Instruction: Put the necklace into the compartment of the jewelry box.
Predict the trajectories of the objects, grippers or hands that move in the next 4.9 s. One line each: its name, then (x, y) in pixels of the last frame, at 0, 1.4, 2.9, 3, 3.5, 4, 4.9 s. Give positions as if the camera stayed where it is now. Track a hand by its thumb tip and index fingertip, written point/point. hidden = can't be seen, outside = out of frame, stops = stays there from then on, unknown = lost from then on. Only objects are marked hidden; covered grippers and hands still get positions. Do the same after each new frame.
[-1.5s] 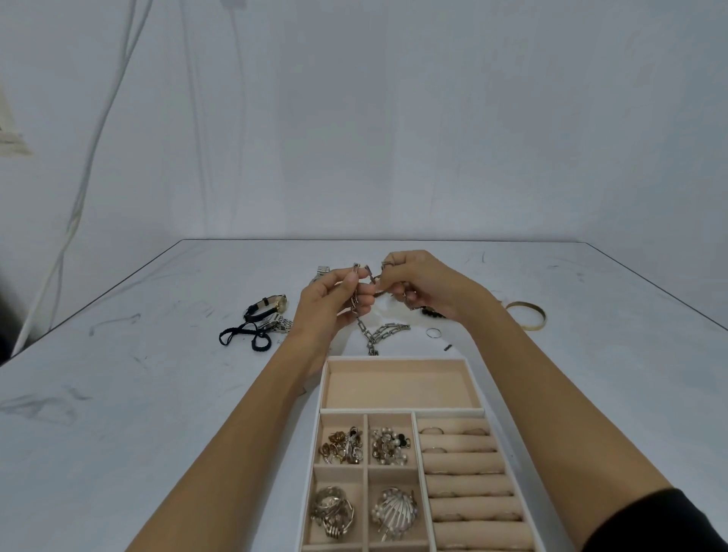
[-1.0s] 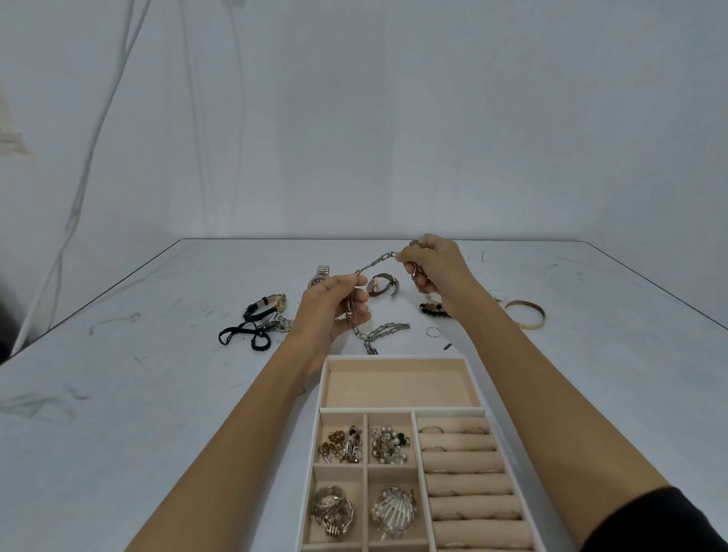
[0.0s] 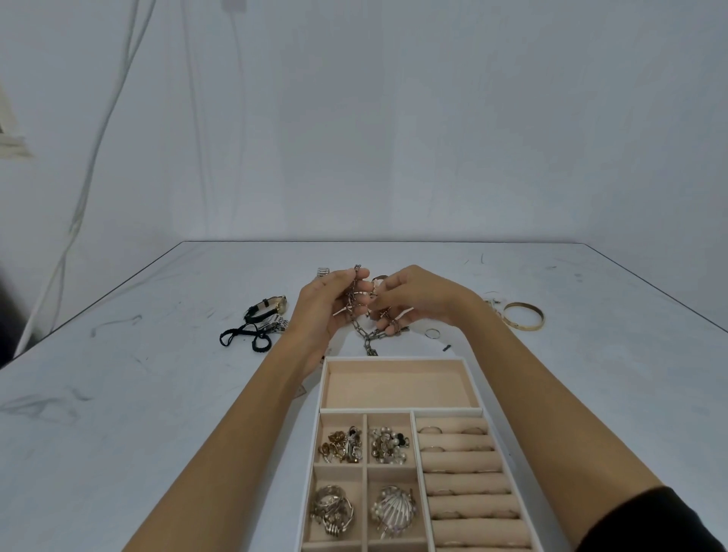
silver chain necklace: (359, 307) (358, 293) (376, 276) (375, 277) (375, 272) (377, 275) (368, 276)
left hand: (354, 272)/(370, 275) (354, 258)/(383, 267) (386, 303)/(406, 289) (387, 301)/(407, 287) (391, 306)/(408, 293) (378, 284)/(395, 279) (369, 290)/(384, 285)
right hand: (370, 307)/(371, 310) (351, 237)/(350, 246) (380, 209)/(375, 210) (377, 212)/(371, 215) (386, 199)/(379, 200) (377, 213)/(370, 218) (371, 212)/(366, 214)

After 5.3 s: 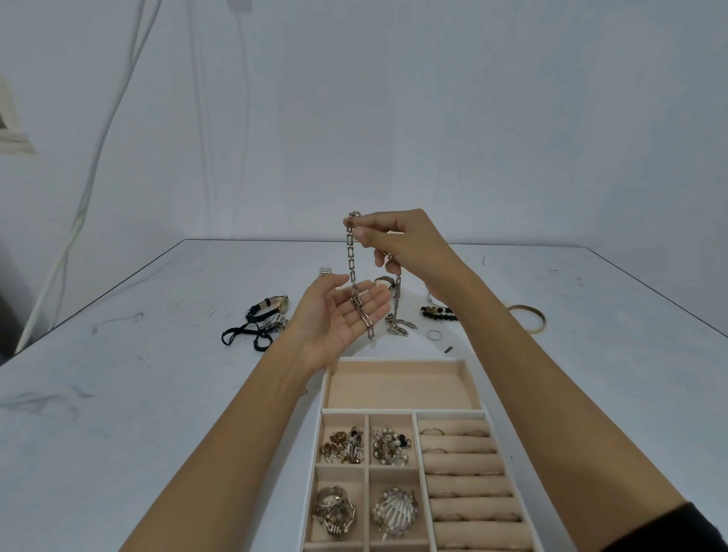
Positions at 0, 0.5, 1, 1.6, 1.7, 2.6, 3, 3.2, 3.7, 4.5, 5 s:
silver chain necklace: (356, 290) (366, 290) (342, 297) (356, 306) (358, 307) (341, 294) (333, 292) (338, 297) (370, 318) (365, 312) (375, 313)
left hand: (356, 280)/(379, 286) (382, 275)/(406, 287) (346, 254)/(375, 258) (358, 277)/(386, 291) (355, 273)/(381, 284) (322, 252)/(355, 254) (311, 249)/(341, 244) (318, 250)/(349, 250) (365, 266)/(400, 297) (375, 276)/(373, 290) (380, 272)/(409, 300)
right hand: (357, 232)/(350, 223) (367, 242)/(356, 227) (382, 276)/(371, 262) (355, 272)/(354, 266) (350, 277)/(351, 274) (382, 345)/(375, 340) (384, 309)/(383, 315) (372, 306)/(366, 311) (368, 303)/(370, 285) (388, 289)/(385, 290) (398, 278)/(390, 285)

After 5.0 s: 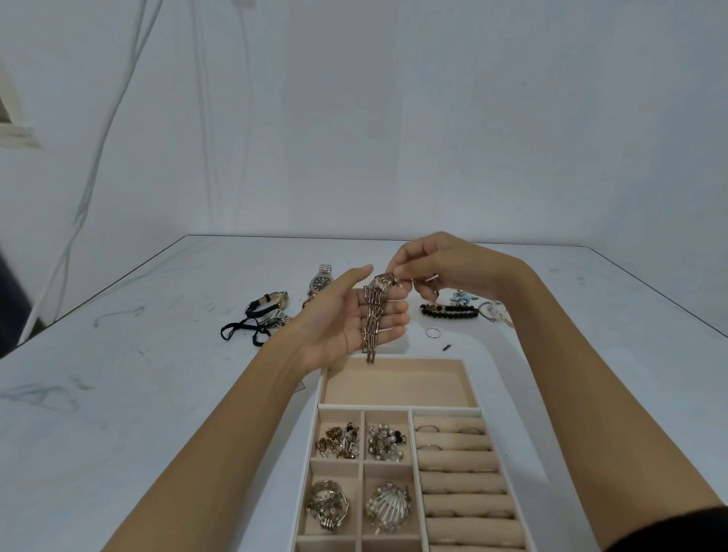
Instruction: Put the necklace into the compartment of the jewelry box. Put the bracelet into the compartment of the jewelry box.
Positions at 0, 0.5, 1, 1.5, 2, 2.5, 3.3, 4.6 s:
silver chain necklace: (373, 310) (372, 318) (373, 318) (372, 301) (396, 349) (395, 401) (400, 405) (337, 407)
left hand: (378, 269)/(407, 297) (381, 270)/(403, 295) (388, 272)/(395, 293) (377, 283)/(401, 308) (369, 352)/(376, 364) (368, 399)/(383, 392) (341, 391)/(377, 389) (318, 313)/(338, 314)
right hand: (397, 275)/(389, 282) (372, 277)/(364, 286) (378, 277)/(375, 296) (395, 282)/(398, 291) (426, 342)/(424, 346) (433, 398)/(427, 402) (456, 387)/(434, 391) (488, 320)/(466, 316)

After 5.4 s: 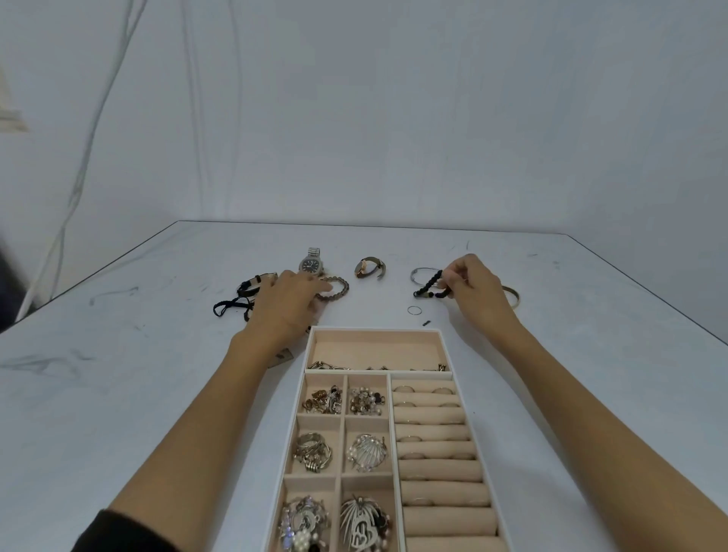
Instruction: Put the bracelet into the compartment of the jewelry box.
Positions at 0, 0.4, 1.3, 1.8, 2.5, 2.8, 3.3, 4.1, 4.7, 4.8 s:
black bead bracelet: (432, 287) (446, 277) (344, 359) (343, 375) (355, 394) (357, 392) (358, 402) (364, 400) stops
brown bead bracelet: (330, 288) (323, 278) (300, 240) (298, 242) (302, 246) (301, 246) (301, 248) (310, 254) (321, 265) (329, 266)
left hand: (311, 297)/(330, 282) (317, 260)/(320, 261) (303, 210)/(315, 212) (302, 208)/(313, 212) (305, 211)/(316, 216) (304, 212)/(316, 217) (307, 214)/(318, 220) (317, 221)/(326, 221) (328, 231)/(340, 225) (336, 230)/(349, 226)
right hand: (449, 270)/(446, 275) (458, 248)/(458, 248) (362, 320)/(351, 310) (372, 343)/(345, 351) (372, 373)/(356, 380) (376, 381)/(357, 364) (368, 380)/(351, 389) (358, 393)/(349, 389) (483, 375)/(450, 339) (486, 392)/(462, 350)

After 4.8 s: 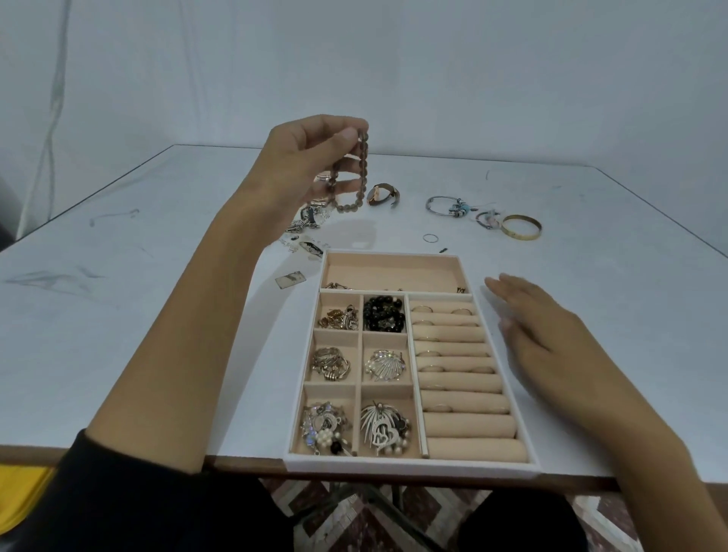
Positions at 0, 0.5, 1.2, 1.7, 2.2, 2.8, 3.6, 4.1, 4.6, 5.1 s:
brown bead bracelet: (349, 170) (379, 239) (381, 320) (390, 320) (387, 330) (380, 346) (386, 355) (382, 356) stops
left hand: (353, 137)/(367, 134) (389, 209)/(398, 195) (409, 310)/(413, 292) (421, 305)/(430, 288) (421, 328)/(409, 320) (381, 351)/(411, 341) (396, 361)/(415, 324) (389, 365)/(412, 329) (398, 374)/(410, 359) (394, 296)/(393, 277)
right hand: (505, 316)/(483, 275) (490, 317)/(496, 277) (487, 316)/(492, 280) (486, 318)/(492, 280) (487, 318)/(491, 279) (487, 317)/(491, 280) (487, 319)/(490, 281) (489, 319)/(490, 281) (488, 319)/(489, 280) (491, 290)/(476, 275)

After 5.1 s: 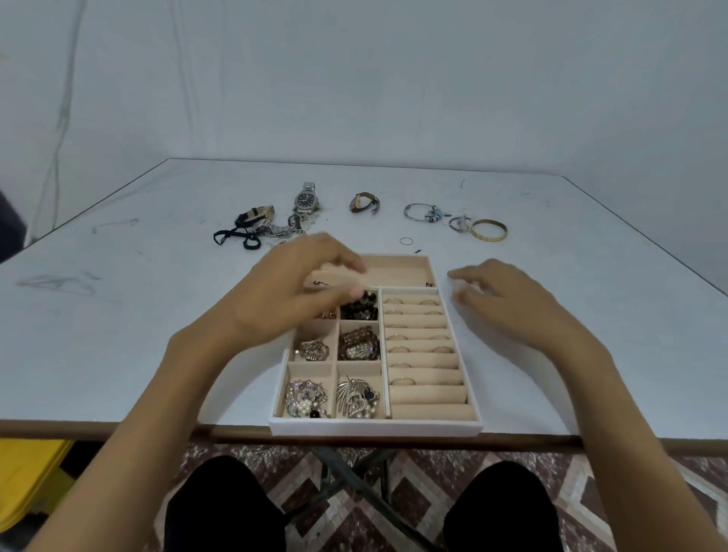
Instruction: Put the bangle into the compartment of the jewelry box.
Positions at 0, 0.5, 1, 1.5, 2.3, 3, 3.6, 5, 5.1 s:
thin metal ring: (406, 241) (406, 241) (406, 241) (403, 238) (409, 242) (439, 326) (453, 403) stops
thin metal ring: hidden hidden (341, 243) (339, 241) (329, 223) (351, 260) (346, 266) stops
left hand: (363, 286)/(365, 272) (376, 256)/(351, 263) (322, 237)/(348, 233) (337, 238)/(344, 232) (331, 222)/(329, 218) (352, 257)/(348, 257) (346, 259)/(342, 259) stops
right hand: (455, 283)/(443, 272) (383, 245)/(408, 268) (408, 238)/(398, 232) (408, 241)/(403, 237) (410, 245)/(414, 237) (438, 321)/(448, 312) (448, 391)/(449, 389) (474, 385)/(449, 394) (478, 368)/(448, 372)

